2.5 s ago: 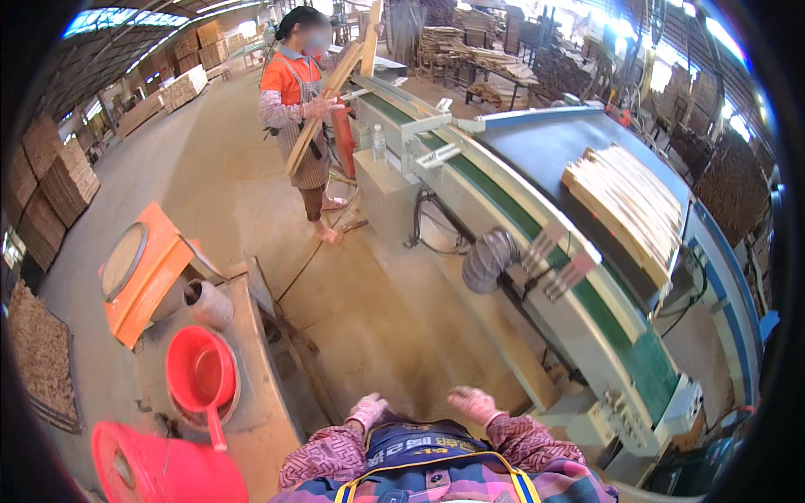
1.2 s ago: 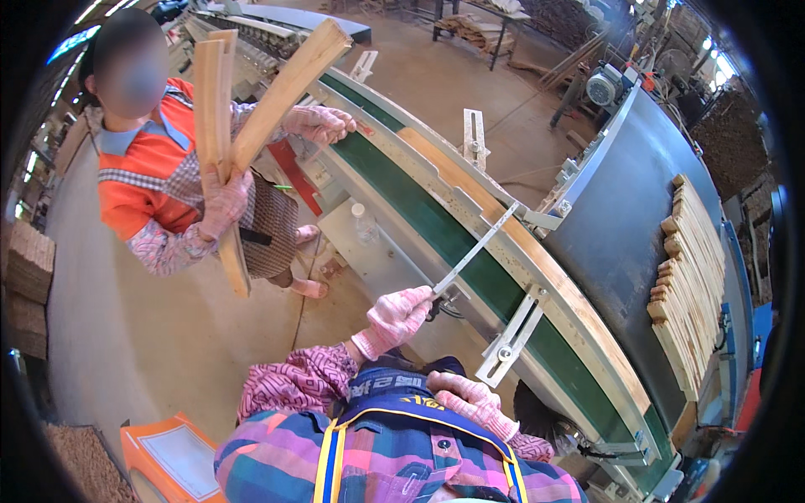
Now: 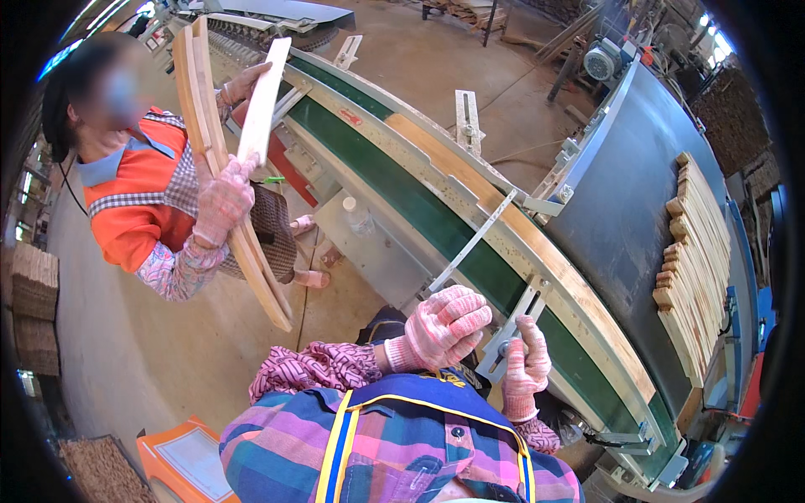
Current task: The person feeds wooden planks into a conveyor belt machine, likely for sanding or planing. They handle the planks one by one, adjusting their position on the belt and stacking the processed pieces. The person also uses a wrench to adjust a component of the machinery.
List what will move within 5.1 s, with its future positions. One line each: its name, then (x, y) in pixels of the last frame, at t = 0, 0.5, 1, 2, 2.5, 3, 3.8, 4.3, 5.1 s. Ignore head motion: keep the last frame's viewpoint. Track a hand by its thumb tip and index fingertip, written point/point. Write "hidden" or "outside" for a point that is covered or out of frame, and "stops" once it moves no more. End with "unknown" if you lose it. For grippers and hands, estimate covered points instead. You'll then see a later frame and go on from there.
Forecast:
long wooden plank: (535, 239) (535, 239) (535, 239) (556, 272) (533, 266) (522, 236) (473, 188) stops
left hand: (477, 328)/(491, 316) (484, 324)/(496, 310) (485, 329)/(502, 315) (489, 368)/(513, 367) (552, 417)/(566, 411) (553, 413)/(566, 409) (536, 442)/(553, 437) (517, 483)/(532, 489) outside
right hand: (513, 344)/(521, 324) (503, 332)/(505, 316) (507, 331)/(508, 315) (625, 405)/(638, 400) (636, 401)/(641, 401) (601, 358)/(613, 336) (578, 324)/(591, 300) (579, 490)/(586, 483) outside

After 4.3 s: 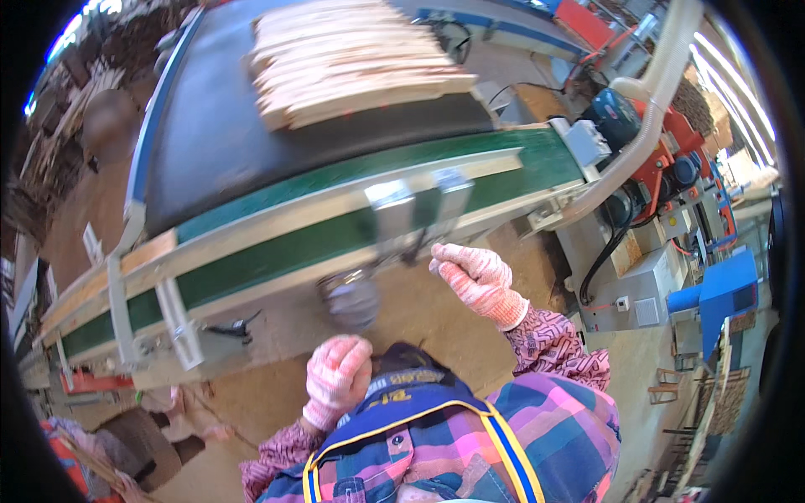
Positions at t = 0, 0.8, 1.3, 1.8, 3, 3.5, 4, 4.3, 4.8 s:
bundle of finger-jointed wooden planks: (107, 478) (107, 478) (107, 478) (107, 478) (107, 478) (265, 481) (280, 484) (265, 478) (302, 445)
left hand: (362, 358)/(372, 346) (537, 289)/(549, 282) (551, 243)/(548, 239) (571, 236)/(567, 232) (536, 285)/(532, 281) (357, 456)/outside (350, 456)/(334, 502) (345, 457)/(326, 493) (347, 414)/(330, 406)
right hand: (441, 270)/(436, 256) (604, 146)/(603, 143) (584, 132)/(583, 130) (588, 131)/(587, 132) (497, 263)/(493, 261) (406, 429)/(393, 429) (419, 389)/(405, 391) (432, 390)/(419, 389) (452, 374)/(439, 375)

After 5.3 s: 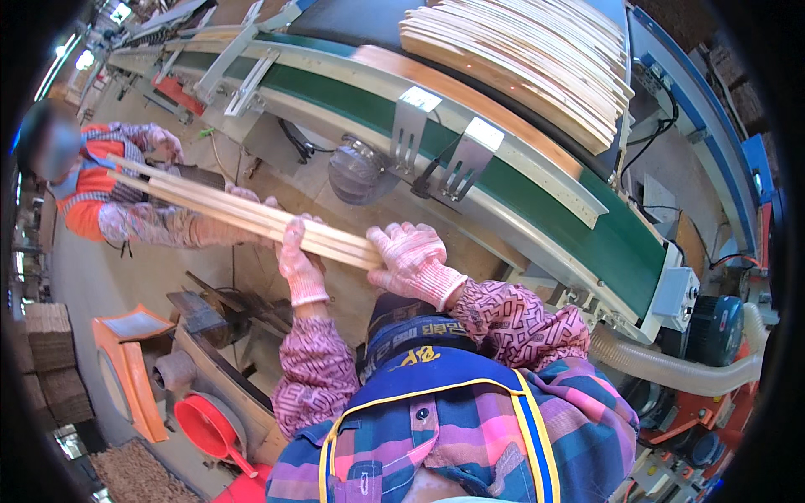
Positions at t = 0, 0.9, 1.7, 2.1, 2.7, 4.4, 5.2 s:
bundle of finger-jointed wooden planks: (270, 223) (469, 127) (526, 426) (545, 388) (384, 399) hidden hidden
left hand: (298, 224)/(293, 212) (450, 269)/(418, 203) (456, 392)/(475, 368) (506, 388)/(510, 364) (480, 347)/(472, 339) (579, 341)/(572, 346) (611, 296)/(606, 302)
right hand: (378, 277)/(377, 236) (473, 310)/(506, 283) (547, 425)/(569, 413) (560, 444)/(578, 442) (636, 370)/(641, 364) (649, 177)/(645, 160) (585, 8)/(582, 17)

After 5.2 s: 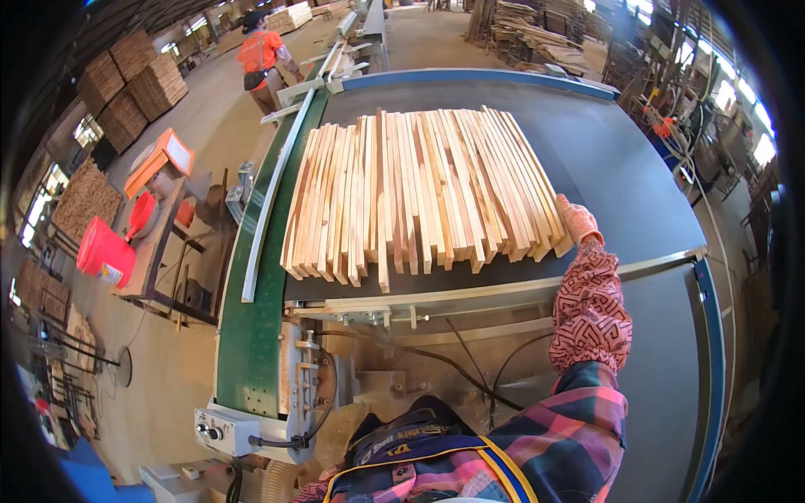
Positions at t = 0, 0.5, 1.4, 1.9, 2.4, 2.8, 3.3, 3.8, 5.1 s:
bundle of finger-jointed wooden planks: hidden (344, 422) outside (251, 497) outside (270, 418) (229, 407) (209, 414) (161, 359)
left hand: (344, 467)/(339, 467) (348, 459)/(342, 458) (337, 454)/(333, 452) (311, 465)/(308, 460) (275, 464)/(273, 462) (260, 448)/(259, 445) (236, 434)/(238, 435) (213, 427)/(216, 435) (170, 347)/(170, 353)
right hand: (558, 195)/(564, 212) (533, 199)/(538, 195) (446, 171)/(468, 144) (392, 261)/(382, 214) (548, 358)/(532, 328) (409, 362)/(403, 313) (116, 303)/(127, 293) (144, 336)/(150, 338) (138, 333)/(147, 330)

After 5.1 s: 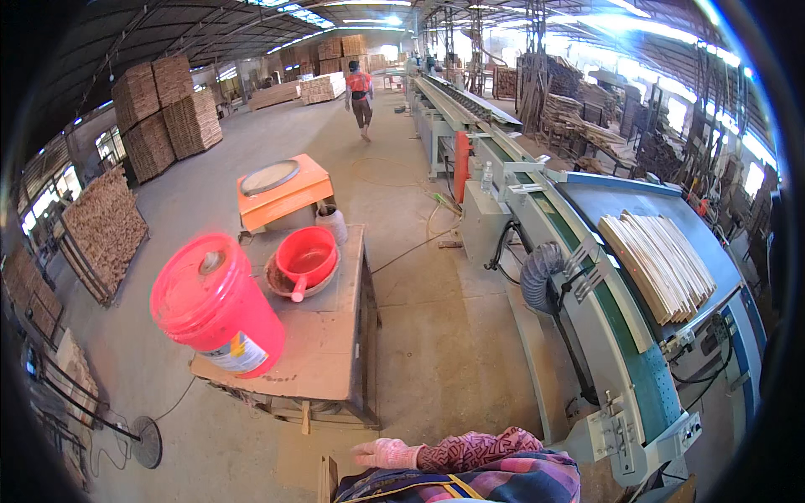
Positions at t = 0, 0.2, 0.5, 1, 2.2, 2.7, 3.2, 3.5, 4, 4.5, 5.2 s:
bundle of finger-jointed wooden planks: (327, 482) (340, 479) (345, 483) outside outside hidden hidden hidden hidden hidden hidden
left hand: (351, 462)/(345, 470) (373, 460)/(365, 468) (368, 478)/(361, 485) outside outside unknown
right hand: (355, 461)/(353, 451) (387, 450)/(383, 440) (395, 459)/(390, 450) (320, 481)/(317, 475) (150, 485)/(156, 485) (127, 483)/(131, 482) unknown

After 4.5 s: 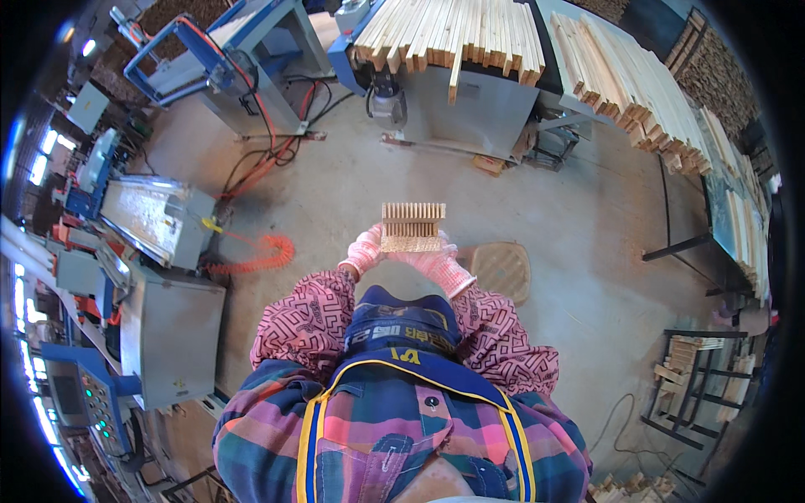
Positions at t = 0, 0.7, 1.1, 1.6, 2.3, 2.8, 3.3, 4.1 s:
bundle of finger-jointed wooden planks: (411, 233) (561, 197) (587, 301) (577, 302) (592, 296) (594, 274) (591, 222) (532, 122)
pale finger-jointed plank: hidden hidden hidden hidden (546, 228) (539, 211) (508, 173) (421, 113)
short brownish finger-jointed plank: hidden hidden hidden hidden (646, 260) (647, 236) (633, 175) (490, 76)
left hand: (391, 249)/(389, 231) (567, 152)/(568, 159) (559, 243)/(565, 253) (554, 316)/(583, 273) (527, 236)/(567, 239) (518, 224)/(563, 219) (486, 198)/(531, 168) (406, 168)/(436, 122)
right hand: (396, 233)/(392, 223) (537, 201)/(584, 180) (620, 301)/(602, 266) (617, 295)/(613, 276) (618, 297)/(614, 257) (623, 278)/(615, 229) (599, 227)/(592, 177) (506, 81)/(525, 87)

